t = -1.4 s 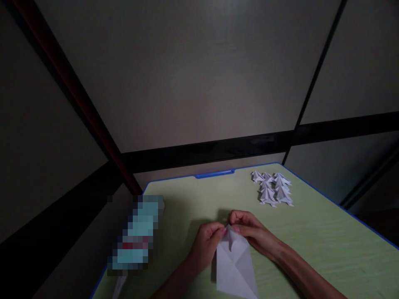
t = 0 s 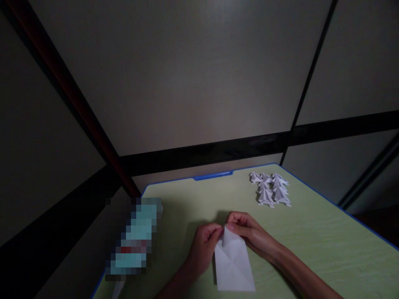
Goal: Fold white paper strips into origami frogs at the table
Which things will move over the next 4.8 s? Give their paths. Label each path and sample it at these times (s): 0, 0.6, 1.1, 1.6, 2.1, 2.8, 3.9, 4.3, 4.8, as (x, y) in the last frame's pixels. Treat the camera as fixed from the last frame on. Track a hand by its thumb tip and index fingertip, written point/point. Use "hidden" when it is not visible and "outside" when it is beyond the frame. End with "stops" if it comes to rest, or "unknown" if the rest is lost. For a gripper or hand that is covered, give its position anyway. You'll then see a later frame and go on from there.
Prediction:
white origami paper: (233, 260) (230, 254) (226, 243) (226, 244) (230, 252) (229, 253) (227, 249) (233, 267) (234, 267)
left hand: (223, 229)/(223, 242) (220, 224)/(219, 235) (214, 218)/(215, 228) (214, 219)/(215, 230) (221, 224)/(220, 234) (221, 225)/(221, 234) (219, 224)/(218, 233) (228, 232)/(224, 247) (229, 234)/(223, 250)
right hand: (227, 226)/(232, 231) (226, 223)/(234, 234) (227, 221)/(233, 229) (229, 224)/(235, 230) (230, 225)/(235, 229) (228, 227)/(235, 234) (229, 228)/(234, 233) (229, 233)/(236, 240) (229, 230)/(236, 239)

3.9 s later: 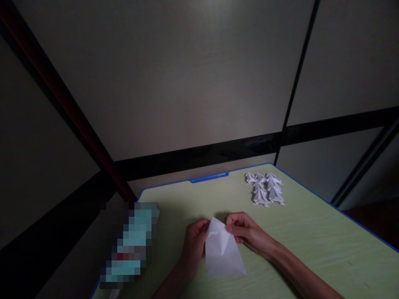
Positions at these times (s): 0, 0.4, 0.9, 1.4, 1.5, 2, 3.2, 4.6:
white origami paper: (223, 249) (229, 266) (230, 267) (230, 266) (229, 264) (228, 260) (224, 262) (230, 227)
left hand: (214, 225)/(214, 234) (223, 232)/(220, 247) (224, 234)/(219, 250) (223, 232)/(219, 247) (223, 232)/(218, 247) (220, 229)/(219, 237) (217, 229)/(216, 237) (220, 230)/(212, 240)
right hand: (225, 228)/(230, 233) (224, 232)/(231, 240) (224, 230)/(232, 239) (224, 226)/(231, 237) (223, 226)/(230, 238) (221, 232)/(228, 238) (218, 233)/(224, 239) (230, 213)/(234, 200)

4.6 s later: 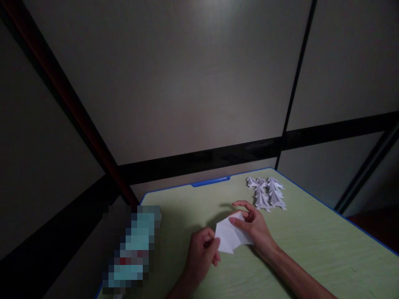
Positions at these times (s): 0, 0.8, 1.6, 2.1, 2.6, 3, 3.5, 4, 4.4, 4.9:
white origami paper: (231, 233) (225, 232) (225, 237) (224, 241) (225, 243) (225, 246) (224, 239) (225, 244) (225, 240) (224, 240)
left hand: (221, 235)/(214, 245) (215, 230)/(219, 229) (220, 232)/(220, 234) (219, 228)/(218, 242) (221, 230)/(220, 245) (222, 232)/(222, 245) (219, 229)/(217, 243) (219, 227)/(220, 242) (223, 233)/(223, 241) (213, 227)/(218, 233)
right hand: (231, 218)/(235, 205) (221, 233)/(222, 233) (223, 228)/(226, 236) (224, 227)/(225, 236) (222, 232)/(222, 229) (222, 232)/(224, 232) (224, 235)/(223, 228) (220, 237)/(224, 230) (223, 229)/(224, 226) (228, 235)/(220, 234)

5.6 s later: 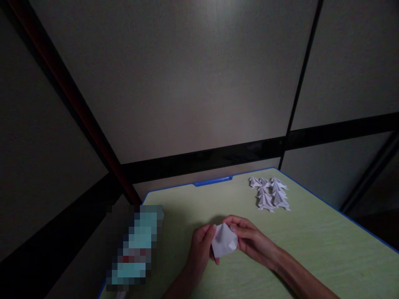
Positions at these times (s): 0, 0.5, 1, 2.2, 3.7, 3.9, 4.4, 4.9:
white origami paper: (224, 240) (226, 244) (228, 246) (221, 242) (226, 252) (227, 254) (225, 251) (221, 240)
left hand: (218, 225)/(220, 239) (220, 228)/(222, 240) (222, 231)/(223, 244) (219, 229)/(218, 240) (222, 229)/(218, 243) (224, 231)/(219, 246) (220, 231)/(215, 246) (217, 227)/(217, 241)
right hand: (231, 227)/(226, 225) (226, 238)/(228, 242) (227, 228)/(229, 246) (224, 230)/(230, 249) (226, 233)/(230, 244) (226, 232)/(231, 244) (224, 235)/(225, 238) (220, 241)/(222, 228)

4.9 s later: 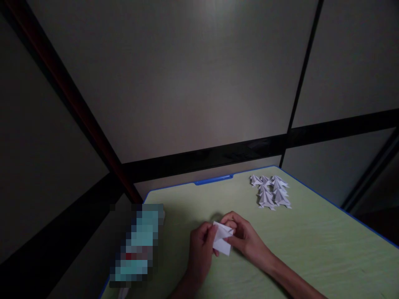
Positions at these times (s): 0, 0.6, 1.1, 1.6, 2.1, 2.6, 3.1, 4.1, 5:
white origami paper: (222, 238) (222, 235) (221, 236) (219, 236) (219, 241) (221, 249) (219, 246) (218, 231) (224, 239)
left hand: (218, 225)/(218, 239) (221, 227)/(219, 238) (220, 226)/(219, 235) (217, 227)/(217, 239) (213, 225)/(214, 240) (220, 231)/(217, 244) (217, 227)/(214, 245) (217, 223)/(217, 232) (224, 232)/(223, 241)
right hand: (222, 239)/(223, 226) (225, 226)/(224, 231) (224, 228)/(224, 234) (220, 235)/(224, 236) (222, 231)/(226, 241) (222, 236)/(229, 248) (220, 236)/(230, 248) (220, 236)/(225, 241) (227, 231)/(228, 237)

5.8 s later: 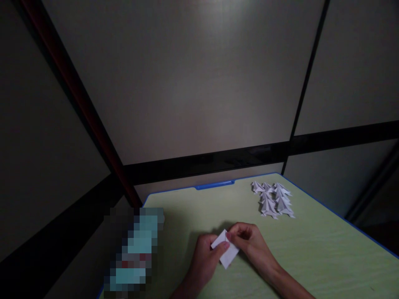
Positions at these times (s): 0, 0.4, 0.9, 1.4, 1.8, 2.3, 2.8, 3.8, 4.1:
white origami paper: (225, 248) (225, 249) (222, 249) (222, 247) (220, 239) (224, 229) (221, 241) (219, 237) (220, 238)
left hand: (229, 242)/(228, 252) (229, 241)/(227, 254) (228, 239)/(226, 253) (226, 238)/(225, 248) (220, 234)/(219, 241) (221, 232)/(218, 250) (223, 232)/(223, 239) stops
right hand: (225, 234)/(229, 242) (225, 232)/(229, 240) (223, 236)/(228, 244) (223, 233)/(230, 245) (222, 239)/(232, 243) (224, 236)/(231, 218) (223, 235)/(225, 231) (223, 236)/(231, 228) (224, 237)/(232, 232)

